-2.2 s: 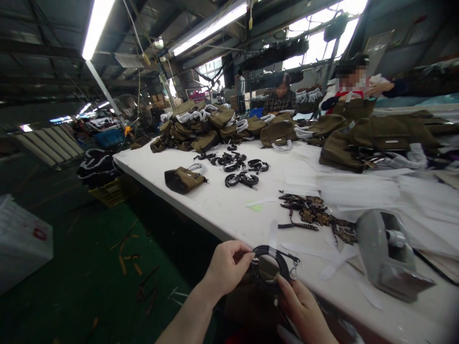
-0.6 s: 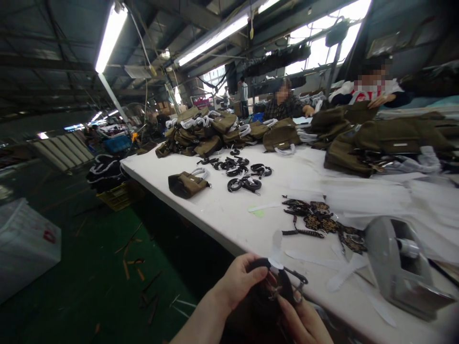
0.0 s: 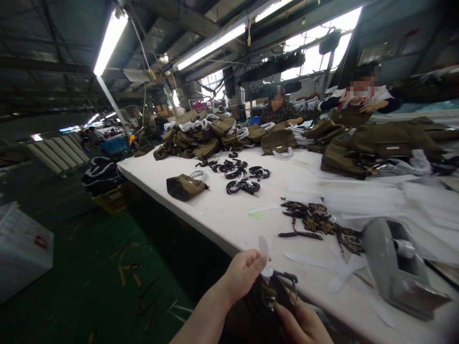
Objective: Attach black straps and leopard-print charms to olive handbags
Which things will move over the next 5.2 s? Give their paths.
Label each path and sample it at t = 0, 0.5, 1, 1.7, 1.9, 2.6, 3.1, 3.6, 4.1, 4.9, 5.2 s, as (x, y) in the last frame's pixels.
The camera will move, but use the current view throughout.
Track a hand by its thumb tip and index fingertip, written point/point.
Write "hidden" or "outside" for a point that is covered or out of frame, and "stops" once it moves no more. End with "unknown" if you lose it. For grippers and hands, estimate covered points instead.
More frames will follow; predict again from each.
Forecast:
coiled black strap: (268, 292) (270, 320) (265, 317) (271, 336) (270, 337) (266, 334) (269, 338) (270, 318) (262, 330) stops
left hand: (265, 254)/(272, 266) (272, 274)/(283, 250) (268, 271)/(269, 290) (271, 288)/(278, 303) (274, 291)/(287, 296) (272, 278)/(276, 288) (275, 289)/(283, 295) (271, 270)/(272, 277) (282, 293)/(281, 299) (278, 298)/(278, 305) (278, 302)/(278, 311)
right hand: (276, 303)/(266, 286) (276, 304)/(264, 296) (285, 289)/(273, 282) (271, 298)/(273, 327) (272, 297)/(275, 326) (273, 298)/(277, 321) (274, 301)/(274, 320) (291, 289)/(290, 281) (282, 300)/(277, 295) (281, 308)/(282, 310) (280, 309)/(282, 315)

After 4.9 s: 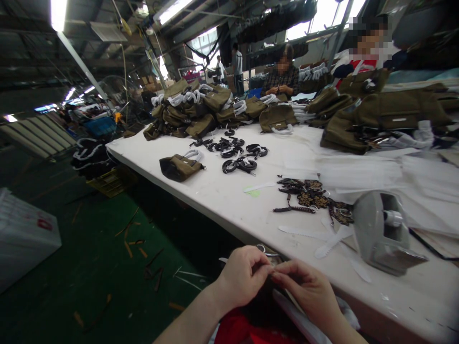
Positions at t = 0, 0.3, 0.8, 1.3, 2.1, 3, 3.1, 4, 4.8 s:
coiled black strap: (258, 305) (258, 305) (258, 305) (237, 296) (333, 257) (264, 287) (259, 289) hidden hidden
olive handbag with white-wrapped handles: (273, 289) (273, 289) (273, 289) (273, 289) (287, 285) (266, 280) (264, 279) (263, 281) (269, 262)
left hand: (271, 267)/(271, 272) (271, 270)/(270, 277) (217, 250)/(218, 254) (242, 280)/(246, 270) (282, 306)/(292, 292) (244, 298)/(246, 298) (240, 295)/(244, 295) (224, 279)/(229, 281) (241, 227)/(237, 232)
right hand: (273, 274)/(274, 276) (272, 276)/(274, 280) (268, 273)/(268, 275) (267, 276)/(273, 275) (329, 265)/(314, 264) unknown

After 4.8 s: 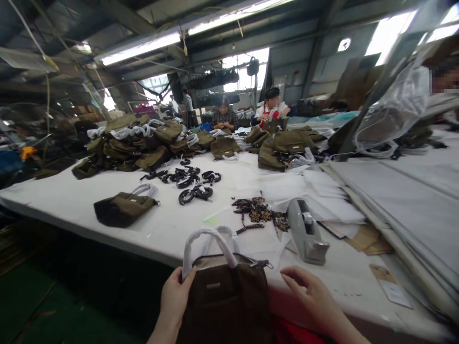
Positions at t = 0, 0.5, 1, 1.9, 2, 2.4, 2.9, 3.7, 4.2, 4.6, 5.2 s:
olive handbag with white-wrapped handles: (227, 298) (227, 296) (201, 333) (201, 333) (201, 333) (201, 333) (201, 333) (201, 333) (222, 319) (216, 320) (211, 323)
leopard-print charm: (252, 227) (248, 228) (264, 247) (237, 294) (239, 292) (244, 293) (250, 298) (262, 330) (260, 318) (253, 299) (254, 298)
left hand: (196, 265)/(194, 273) (196, 279)/(184, 264) (223, 307)/(223, 279) (227, 294)/(235, 299) (233, 302)/(239, 303) (219, 307)/(223, 289) (232, 290)/(236, 302) (233, 286)/(236, 299) (241, 251)/(238, 249) (240, 259)/(236, 266) (234, 260)/(235, 270)
right hand: (283, 275)/(280, 277) (251, 230)/(250, 225) (254, 240)/(253, 242) (251, 291)/(259, 310) (245, 299)/(244, 300) (240, 300)/(245, 313) (245, 307)/(243, 315) (243, 300)/(246, 315) (241, 294)/(244, 303) (236, 277)/(235, 277) (241, 275)/(243, 277)

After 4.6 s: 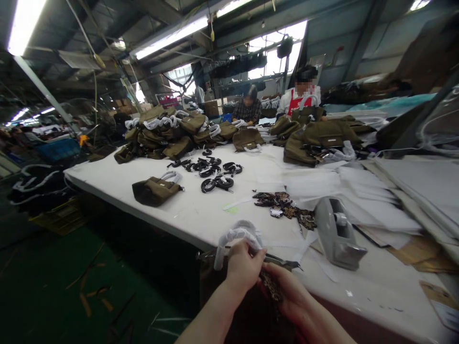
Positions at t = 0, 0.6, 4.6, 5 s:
olive handbag with white-wrapped handles: (242, 296) (240, 297) (299, 140) (299, 140)
olive handbag with white-wrapped handles: (154, 191) (154, 191) (218, 261) (248, 290)
right hand: (258, 265)/(258, 265) (263, 263)/(265, 266) (243, 272)/(240, 256) (278, 281)/(269, 262)

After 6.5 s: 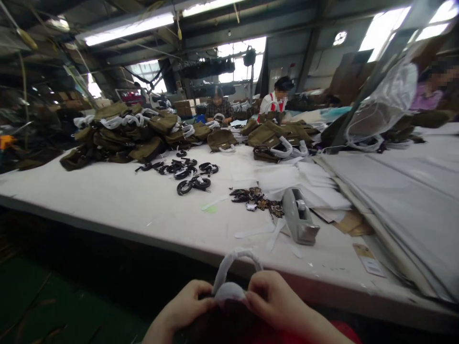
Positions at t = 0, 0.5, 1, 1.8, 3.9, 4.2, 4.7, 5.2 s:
olive handbag with white-wrapped handles: (231, 323) (228, 305) (227, 302) (230, 310) hidden (219, 318) (221, 315) (224, 313)
small light green tag: hidden hidden hidden hidden (225, 208) (216, 284) hidden hidden
left hand: (219, 302)/(222, 298) (219, 286)/(220, 291) (209, 273)/(212, 274) (219, 282)/(220, 279) unknown
right hand: (251, 292)/(256, 303) (240, 321)/(225, 305) (226, 318)/(213, 326) (214, 311)/(210, 317) (230, 207)/(229, 210) (225, 272)/(224, 280) (216, 308)/(209, 312) (217, 293)/(222, 314)

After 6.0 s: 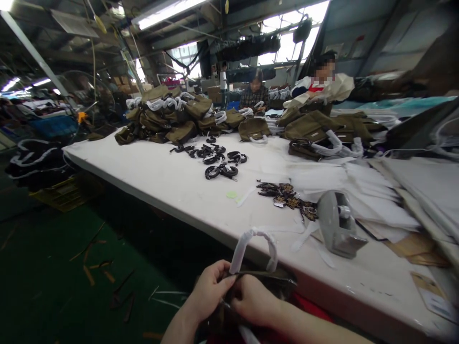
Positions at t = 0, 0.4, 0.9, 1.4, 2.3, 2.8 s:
olive handbag with white-wrapped handles: (247, 298) (245, 299) (245, 293) (253, 285) (256, 275) (257, 283)
left hand: (237, 274)/(237, 273) (242, 274)/(242, 272) (242, 276)/(243, 275) (238, 269)/(236, 270) (226, 269)/(238, 253) (256, 297)/(255, 300)
right hand: (237, 299)/(232, 304) (238, 279)/(232, 281) (243, 284)/(235, 284) (235, 310)/(239, 313) (251, 267)/(256, 282) (272, 302)/(277, 317)

